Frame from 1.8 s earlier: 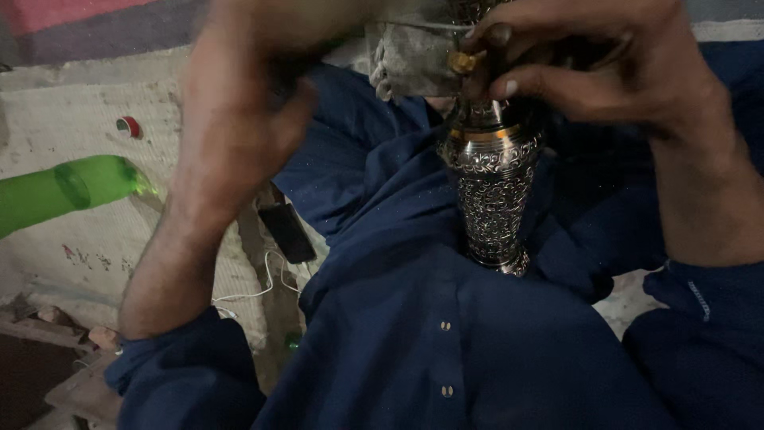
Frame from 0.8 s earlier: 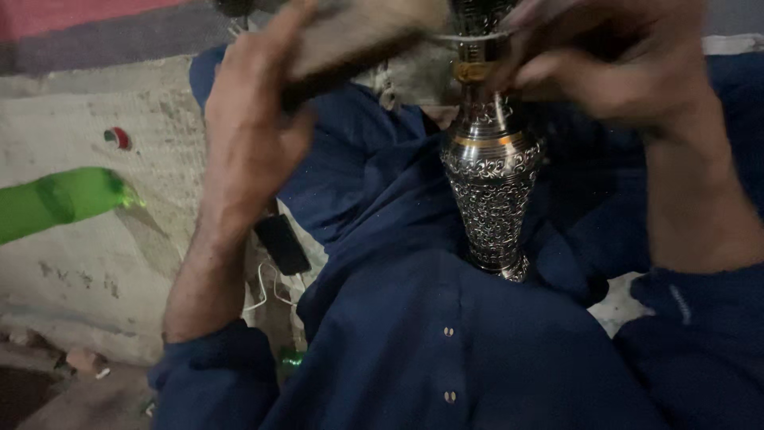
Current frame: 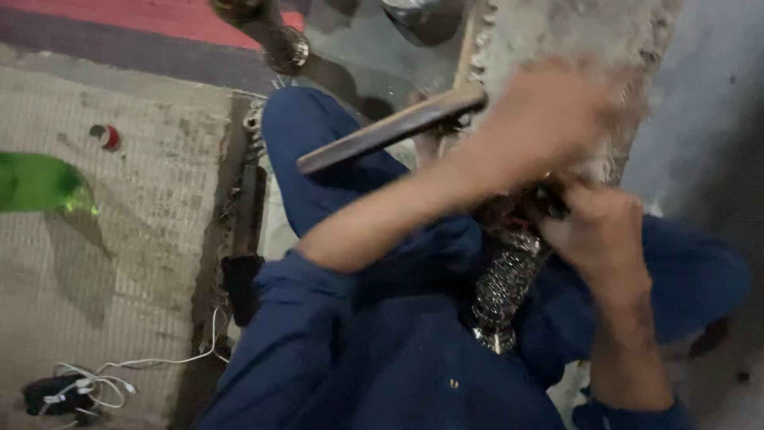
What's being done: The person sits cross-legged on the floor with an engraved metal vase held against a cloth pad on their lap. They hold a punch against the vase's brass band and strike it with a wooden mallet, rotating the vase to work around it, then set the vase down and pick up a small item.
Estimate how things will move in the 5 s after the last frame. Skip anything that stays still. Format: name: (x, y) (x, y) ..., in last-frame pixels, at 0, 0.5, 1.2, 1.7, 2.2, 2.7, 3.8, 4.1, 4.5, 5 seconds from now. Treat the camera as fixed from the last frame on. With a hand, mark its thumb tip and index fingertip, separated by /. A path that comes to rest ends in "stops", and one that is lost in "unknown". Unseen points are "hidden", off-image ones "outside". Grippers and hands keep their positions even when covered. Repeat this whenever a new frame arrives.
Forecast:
wooden mallet stick: (392, 129) (392, 129) (384, 142) (410, 165) (422, 165) (421, 162) (458, 153) (416, 151) stops
metal punch: (549, 198) (657, 188) (555, 179) (529, 167) (525, 167) (526, 166) (527, 169) (529, 165) stops
left hand: (604, 122)/(608, 92) (615, 122)/(623, 99) (378, 175)/(374, 137) (393, 209)/(391, 166) (401, 199)/(398, 149) (399, 183)/(404, 156) (401, 167)/(407, 139) (401, 166)/(408, 141) (401, 163)/(411, 135) (407, 175)/(404, 139)
right hand: (536, 205)/(554, 182) (650, 191)/(660, 184) (556, 192)/(557, 170) (528, 186)/(531, 165) (529, 190)/(533, 163) (536, 193)/(541, 165) (529, 186)/(533, 157) (533, 186)/(534, 158) (534, 183)/(537, 157) (526, 182)/(528, 152)

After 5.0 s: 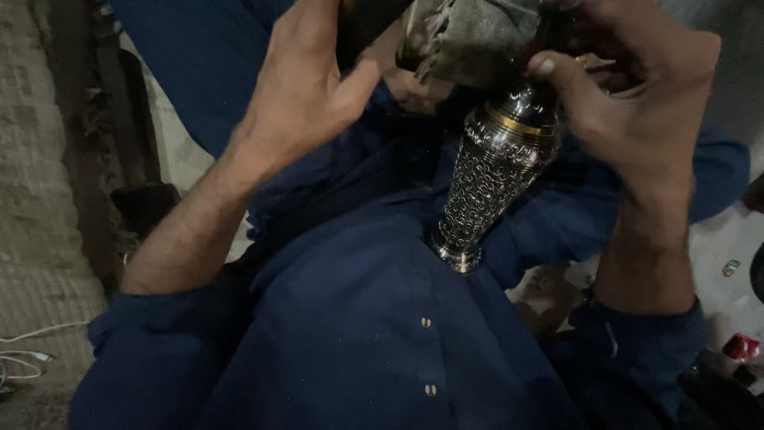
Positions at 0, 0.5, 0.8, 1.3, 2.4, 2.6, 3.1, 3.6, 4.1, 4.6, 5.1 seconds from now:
wooden mallet stick: (372, 14) (378, 35) (416, 55) (424, 52) (440, 23) (427, 12) (468, 16) (422, 6) (441, 20) (505, 28) (533, 29)
metal punch: (554, 31) (578, 56) (579, 68) (572, 68) (571, 64) (570, 61) (573, 65) (573, 57) (579, 66) (562, 69) (553, 65)
left hand: (366, 56)/outside (350, 75)/(354, 8) (367, 98)/(381, 25) (394, 66)/(404, 49) (390, 46)/(410, 16) (390, 40)/(418, 4) (381, 17)/outside (382, 30)/outside (379, 56)/outside (417, 62)/outside (441, 61)/outside
right hand: (547, 66)/(565, 13) (555, 90)/(573, 54) (574, 88)/(599, 56) (580, 91)/(608, 60) (570, 93)/(601, 61) (570, 91)/(601, 56) (573, 84)/(601, 55) (576, 84)/(594, 53) (560, 107)/(582, 74) (564, 97)/(596, 68) (552, 99)/(573, 80)

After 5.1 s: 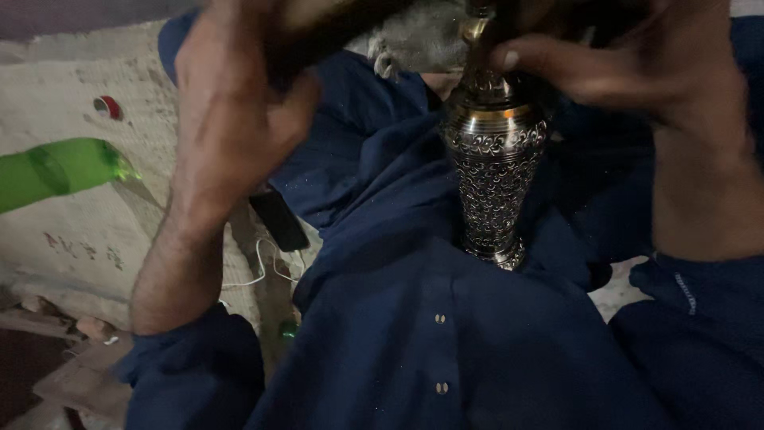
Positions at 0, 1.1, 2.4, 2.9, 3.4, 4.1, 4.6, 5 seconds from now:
wooden mallet stick: (334, 24) outside outside (250, 6) (250, 6) (300, 34) (281, 29) (331, 19)
metal punch: (507, 24) (500, 19) outside outside (412, 6) (426, 4) (430, 6) (444, 11)
left hand: (298, 74)/(280, 4) (278, 47)/outside (286, 37)/outside unknown
right hand: (522, 64)/(541, 33) (527, 59)/outside outside outside (424, 39)/outside (440, 45)/outside (445, 47)/outside (463, 45)/outside

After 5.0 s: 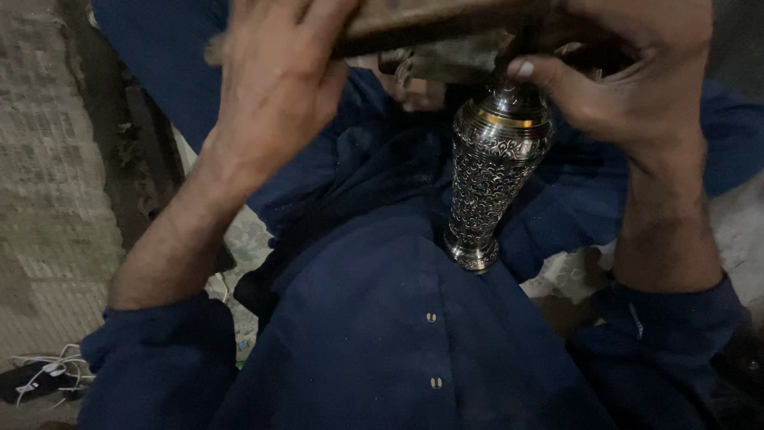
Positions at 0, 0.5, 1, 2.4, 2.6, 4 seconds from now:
wooden mallet stick: (400, 24) (353, 9) (400, 5) (356, 38) (424, 37) (436, 27)
metal punch: (526, 41) (532, 35) (534, 36) (537, 50) (535, 56) hidden
left hand: (340, 63)/(331, 11) (343, 40)/outside (332, 29)/outside (382, 67)/outside (363, 70)/(404, 8) (355, 47)/(381, 3)
right hand: (536, 71)/(557, 31) (528, 67)/(554, 24) (534, 65)/(548, 19) (551, 77)/(573, 38) (551, 83)/(572, 48) unknown

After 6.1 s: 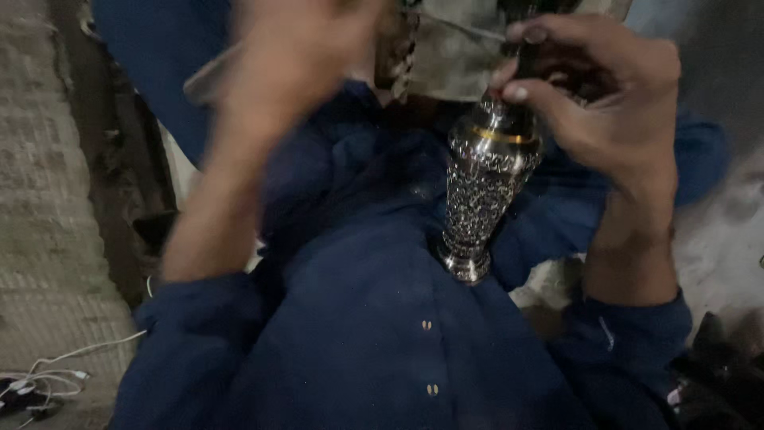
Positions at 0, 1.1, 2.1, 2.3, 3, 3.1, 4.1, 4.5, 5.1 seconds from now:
wooden mallet stick: (212, 76) (380, 64) (337, 51) (332, 49) (324, 46) (371, 44) (405, 64) (377, 55) (366, 42)
metal punch: (526, 60) (512, 59) (514, 56) (516, 56) (519, 48) (504, 52) (536, 74) stops
left hand: outside (349, 98)/(337, 47) (336, 69)/(332, 49) (331, 64)/(327, 46) (334, 64)/(333, 22) (336, 72)/(340, 28) (354, 86)/(364, 51) (345, 77)/(352, 54) (345, 68)/(358, 25)
right hand: (520, 81)/(529, 43) (526, 94)/(538, 58) (519, 97)/(528, 53) (518, 91)/(532, 48) (509, 81)/(518, 40) (509, 83)/(515, 43) (539, 96)/(556, 65) (538, 98)/(558, 64) (539, 98)/(560, 57)

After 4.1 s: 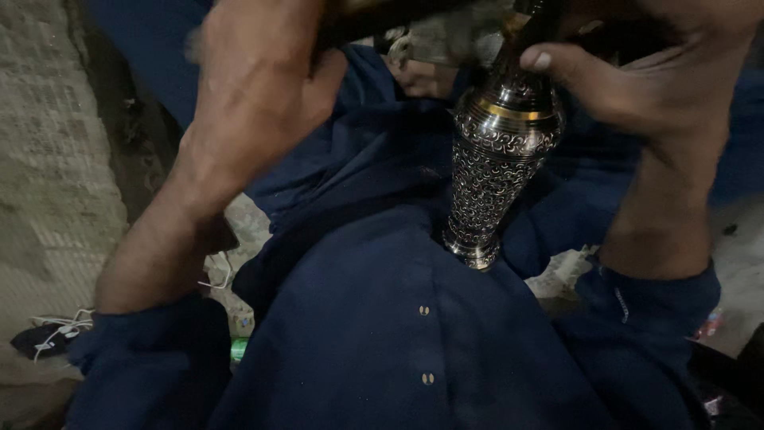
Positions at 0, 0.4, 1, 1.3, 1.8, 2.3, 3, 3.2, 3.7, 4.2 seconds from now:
wooden mallet stick: (376, 17) (344, 8) outside outside outside outside outside outside outside outside
metal punch: (544, 29) (545, 27) (544, 27) (544, 31) (553, 5) (585, 6) (570, 21) (555, 29) (557, 29) (557, 41)
left hand: (329, 46)/(332, 3) (319, 36)/(320, 6) (312, 24)/outside (314, 8)/outside (327, 2)/outside (313, 34)/outside (358, 24)/outside (364, 23)/outside (367, 15)/outside (349, 1)/outside
right hand: (549, 58)/(568, 17) (548, 60)/(572, 15) (548, 60)/(573, 6) (548, 48)/(571, 5) (546, 42)/outside (550, 57)/(569, 11) (557, 61)/(596, 5) (558, 60)/outside (547, 66)/(588, 10) (553, 66)/(589, 22)

